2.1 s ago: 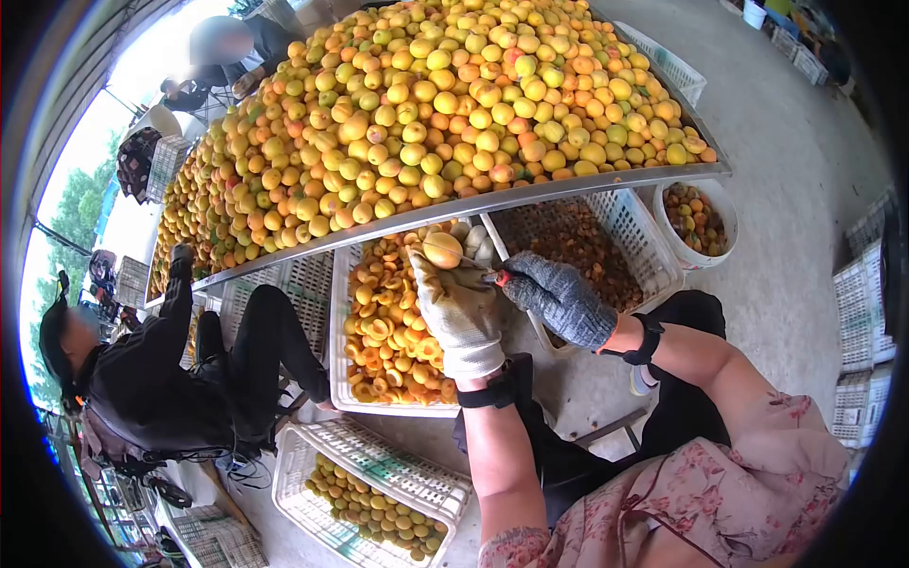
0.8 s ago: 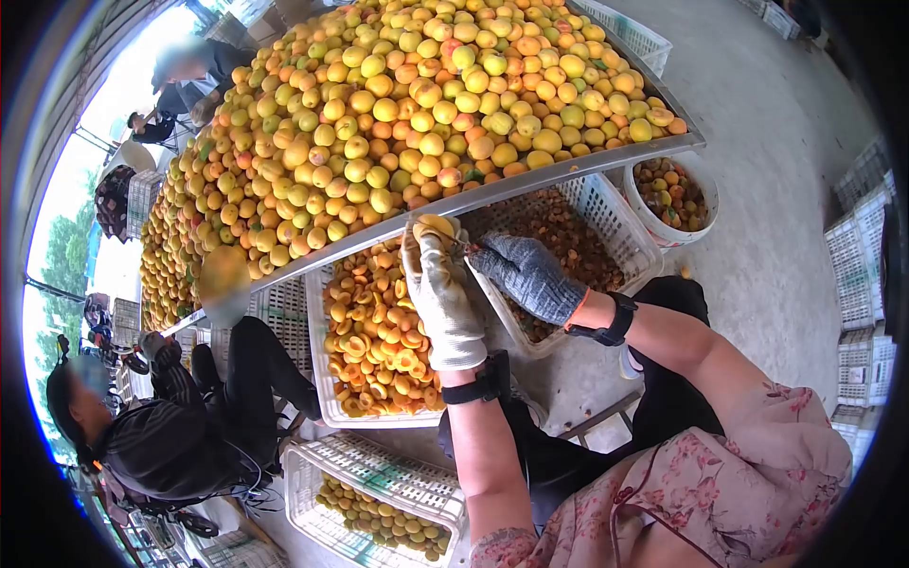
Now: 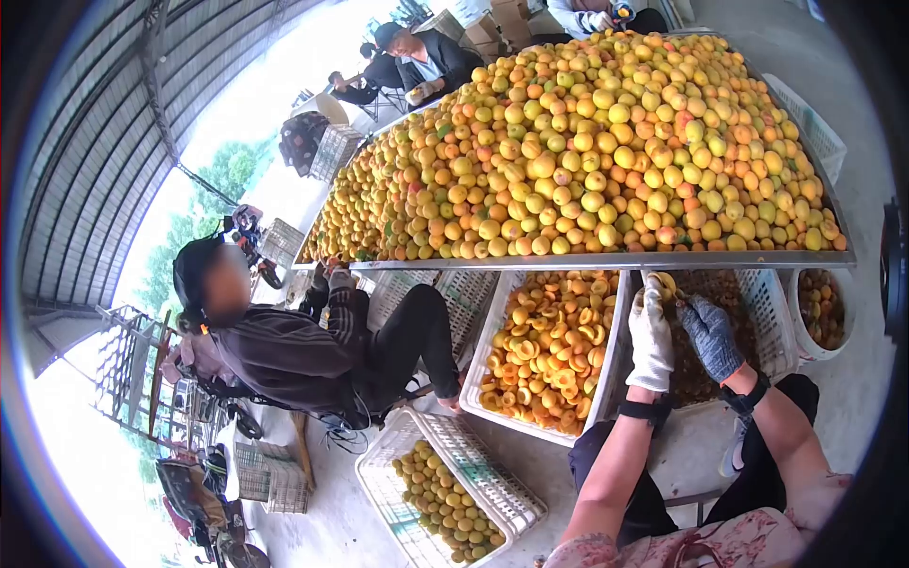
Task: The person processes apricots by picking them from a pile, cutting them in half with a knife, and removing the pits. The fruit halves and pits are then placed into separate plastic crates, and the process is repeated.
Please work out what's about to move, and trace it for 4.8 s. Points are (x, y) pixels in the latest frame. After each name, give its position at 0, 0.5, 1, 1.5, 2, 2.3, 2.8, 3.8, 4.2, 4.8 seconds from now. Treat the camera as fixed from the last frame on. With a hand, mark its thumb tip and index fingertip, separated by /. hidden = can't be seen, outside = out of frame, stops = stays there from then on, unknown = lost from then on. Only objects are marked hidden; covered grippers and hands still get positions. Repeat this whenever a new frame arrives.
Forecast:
red-handled curved knife: (680, 302) (686, 300) (712, 294) (720, 264) (686, 295) (732, 251) (704, 260) (749, 245) (756, 242) (765, 243)
yellow-orange apricot: (662, 287) (674, 278) (654, 281) (657, 288) (660, 295) (662, 300) (685, 302) (702, 315) (704, 312) (722, 309)
left hand: (650, 284)/(662, 277) (651, 273)/(677, 270) (627, 273)/(648, 267) (706, 285)/(703, 285) (679, 296)/(698, 296) (637, 287)/(674, 287) (689, 297)/(695, 293) (685, 296)/(697, 279) (683, 289)/(703, 296) (720, 293)/(720, 303)
right hand: (681, 310)/(679, 306) (692, 309)/(690, 303) (715, 310)/(709, 300) (709, 270)/(703, 272) (685, 304)/(696, 288) (732, 261)/(724, 260) (692, 271)/(700, 268) (733, 248)/(727, 236) (747, 237)/(741, 259) (753, 239)/(751, 263)

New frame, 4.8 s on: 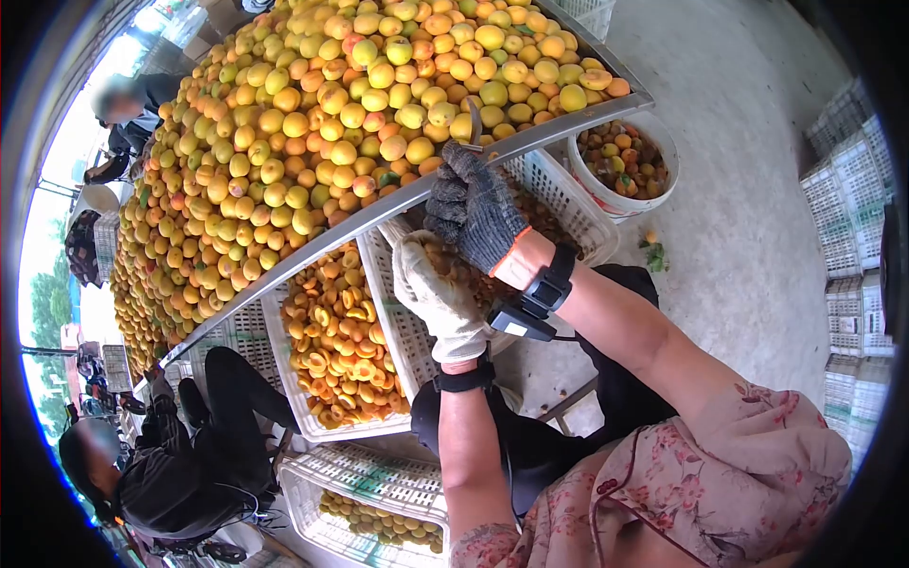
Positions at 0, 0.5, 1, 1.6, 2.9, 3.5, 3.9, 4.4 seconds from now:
red-handled curved knife: (473, 142) (487, 126) (424, 144) (314, 171) (361, 300) (358, 290) stops
left hand: (424, 240)/(437, 247) (427, 225)/(432, 218) (377, 245)/(381, 256) (285, 308)/(289, 282) (297, 306)/(315, 277) (305, 302)/(325, 271) (318, 292)/(331, 272) (303, 297)/(323, 274)
right hand: (451, 146)/(460, 177) (464, 129)/(473, 156) (403, 157)/(410, 175) (316, 206)/(322, 207) (373, 312)/(371, 295) (363, 300)/(371, 297) (360, 295)/(363, 292) (367, 295)/(370, 283)

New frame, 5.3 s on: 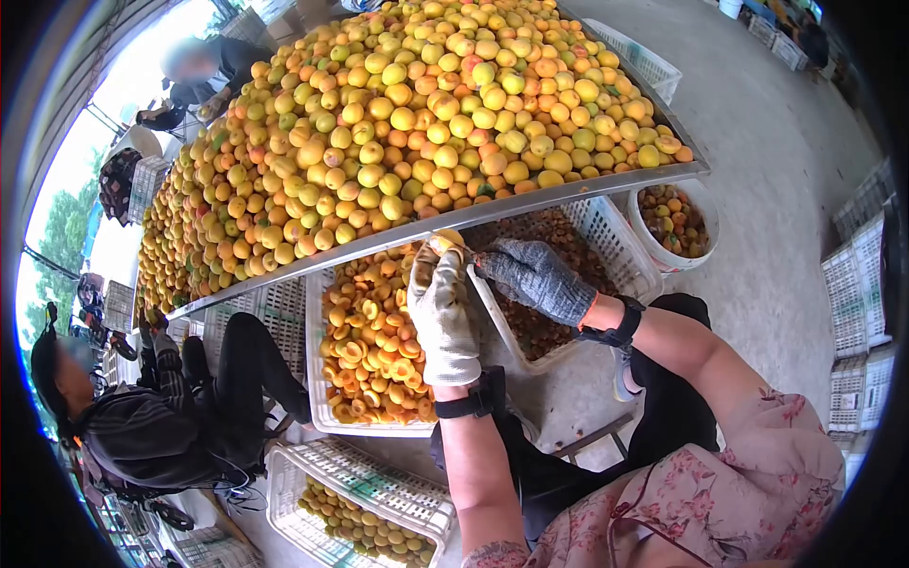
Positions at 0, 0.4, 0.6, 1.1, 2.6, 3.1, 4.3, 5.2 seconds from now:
red-handled curved knife: (474, 258) (476, 265) (502, 267) (520, 209) (493, 174) (545, 167) (537, 181) (516, 204)
red-blushed apricot: (446, 243) (434, 246) (407, 249) hidden (449, 283) (508, 269) (505, 265) (483, 258)
left hand: (447, 251)/(442, 232) (411, 254)/(439, 239) (392, 264)/(413, 243) (505, 246)/(499, 235) (416, 275)/(448, 266) (471, 255)/(498, 258) (494, 251)/(511, 240) (452, 245)/(488, 241)
right hand: (485, 262)/(479, 270) (485, 279)/(487, 267) (506, 277)/(505, 272) (509, 225)/(502, 222) (472, 189)/(468, 209) (517, 184)/(516, 187) (508, 197)/(510, 187) (509, 227)/(511, 222)

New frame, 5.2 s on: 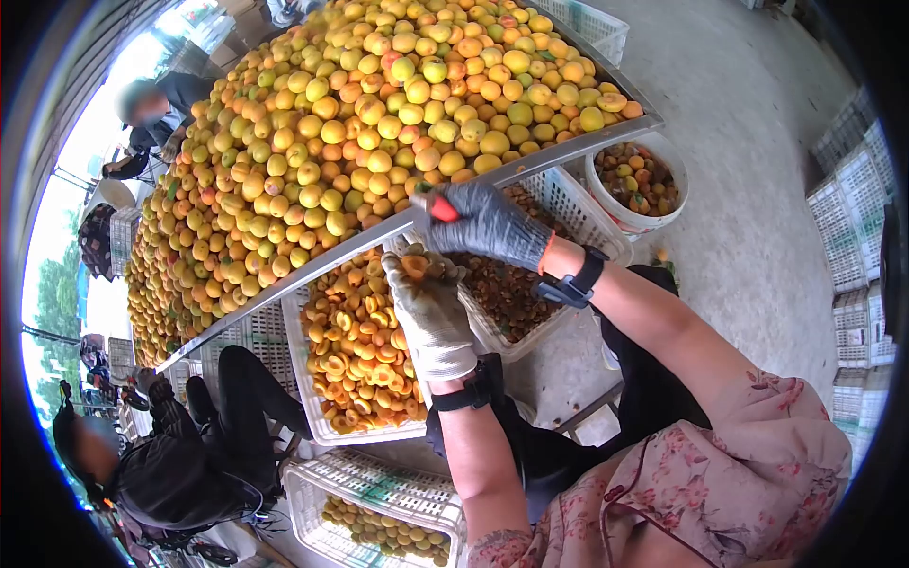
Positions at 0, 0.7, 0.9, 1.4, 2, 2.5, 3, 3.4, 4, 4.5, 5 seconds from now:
red-handled curved knife: (433, 206) (438, 241) (450, 205) (400, 149) (393, 275) (406, 283) (410, 275) (405, 276) (422, 264) (422, 268) (418, 275)
red-blushed apricot: (413, 266) (412, 285) hidden hidden hidden hidden hidden hidden hidden hidden hidden
yellow-orange apricot: hidden hidden hidden (409, 169) (354, 279) (362, 275) (376, 268) (383, 266) (393, 258) (391, 259) (389, 265)
left hand: (381, 259)/(416, 248) (386, 275)/(416, 270) (336, 292)/(303, 303) (345, 288)/(344, 275) (338, 294)/(346, 270) (356, 285)/(353, 271) (365, 275)/(372, 257) (367, 275)/(387, 254) (376, 263)/(391, 246) (375, 266)/(392, 250) (367, 269)/(390, 254)
right hand: (428, 233)/(432, 225) (437, 261)/(441, 241) (454, 224)/(467, 208) (411, 179)/(400, 158) (407, 295)/(403, 269) (415, 292)/(419, 286) (420, 280)/(417, 289) (411, 284)/(409, 287) (428, 269)/(428, 283) (429, 271)/(427, 285) (424, 281)/(428, 278)

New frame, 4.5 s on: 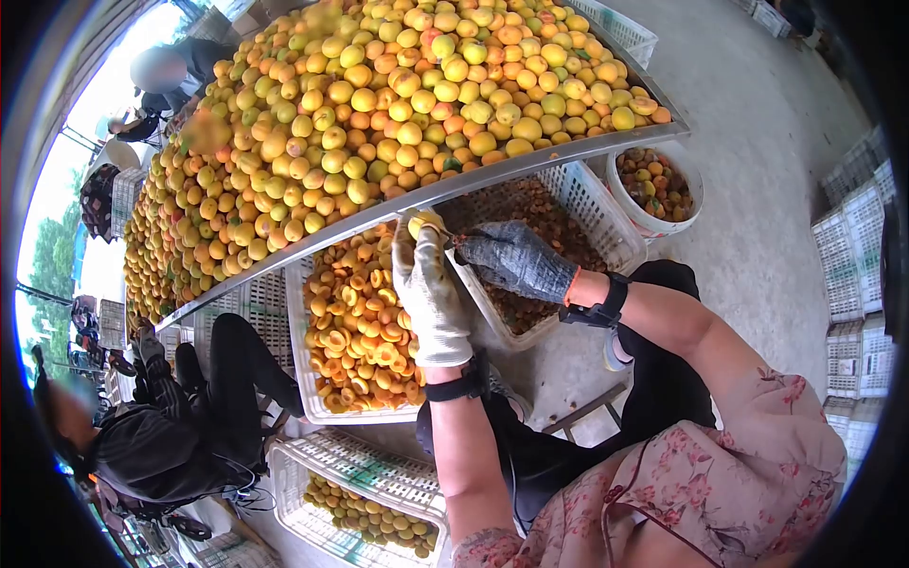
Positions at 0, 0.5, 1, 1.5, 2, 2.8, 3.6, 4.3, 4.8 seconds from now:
red-handled curved knife: (453, 240) (447, 246) (484, 182) (473, 194) (475, 172) (434, 153) (517, 135) (465, 216) (494, 110)
yellow-orange apricot: (425, 226) (419, 233) (489, 222) (478, 229) (466, 236) (419, 280) (474, 245) (457, 241) hidden
left hand: (409, 230)/(425, 217) (395, 235)/(421, 222) (479, 218)/(472, 214) (464, 231)/(462, 221) (430, 223)/(480, 228) (393, 274)/(422, 260) (446, 243)/(474, 236) (422, 226)/(464, 214) (334, 271)/(292, 294)
right hand: (460, 243)/(455, 258) (454, 253)/(456, 252) (489, 192)/(479, 197) (465, 206)/(478, 210) (467, 193)/(462, 194) (418, 161)/(423, 184) (502, 139)/(503, 165) (467, 248)/(466, 217) (491, 133)/(501, 121)

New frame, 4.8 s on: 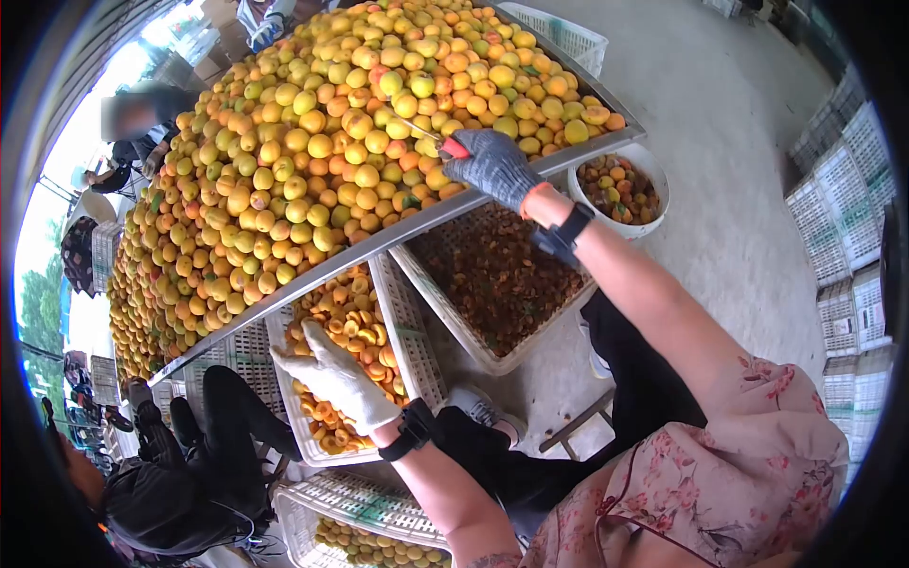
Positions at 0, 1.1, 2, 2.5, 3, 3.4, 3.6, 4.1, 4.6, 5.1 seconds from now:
red-handled curved knife: (443, 145) (364, 277) (379, 317) (384, 302) (389, 303) (394, 295) (401, 293) (409, 315) (415, 246) (397, 270)
yellow apricot: hidden (347, 306) (331, 310) (342, 295) (350, 297) (362, 293) (369, 290) (323, 305) (362, 309) (405, 311)
left hand: (307, 323)/(271, 347) (334, 324)/(343, 286) (308, 328)/(322, 288) (334, 305)/(332, 279) (332, 308)/(347, 284) (353, 302)/(368, 283) (351, 297)/(371, 277) (295, 322)/(317, 280) (412, 282)/(402, 271) (380, 299)/(412, 295)
right hand: (442, 169)/(451, 155) (359, 318)/(366, 294) (390, 329)/(385, 313) (394, 308)/(393, 310) (396, 313)/(395, 302) (404, 303)/(403, 308) (410, 302)/(409, 302) (418, 326)/(428, 315) (411, 257)/(408, 263) (395, 289)/(397, 274)

